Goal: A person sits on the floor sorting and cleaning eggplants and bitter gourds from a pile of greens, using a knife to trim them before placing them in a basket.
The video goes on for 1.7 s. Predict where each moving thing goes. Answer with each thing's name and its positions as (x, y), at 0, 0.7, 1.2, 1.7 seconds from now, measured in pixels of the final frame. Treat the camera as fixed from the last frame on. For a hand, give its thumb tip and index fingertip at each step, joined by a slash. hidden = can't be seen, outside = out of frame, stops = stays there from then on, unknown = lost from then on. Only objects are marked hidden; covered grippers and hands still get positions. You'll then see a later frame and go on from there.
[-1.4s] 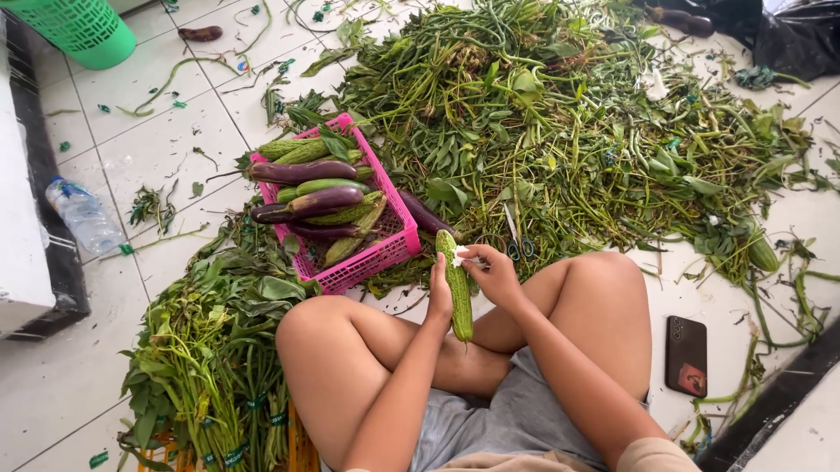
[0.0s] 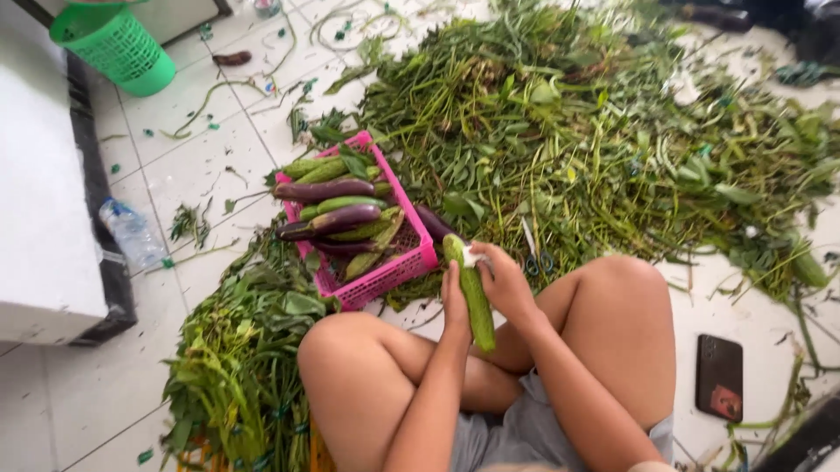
light green bitter gourd: (472, 294) (493, 303) (523, 298) (497, 297)
small white tissue: (470, 257) (482, 259) (512, 256) (495, 254)
left hand: (453, 258)/(457, 263) (473, 255)/(468, 267) (508, 256)/(494, 268) (480, 263)/(484, 268)
right hand: (480, 264)/(470, 250) (482, 272)/(480, 246) (504, 261)/(506, 246) (488, 264)/(496, 249)

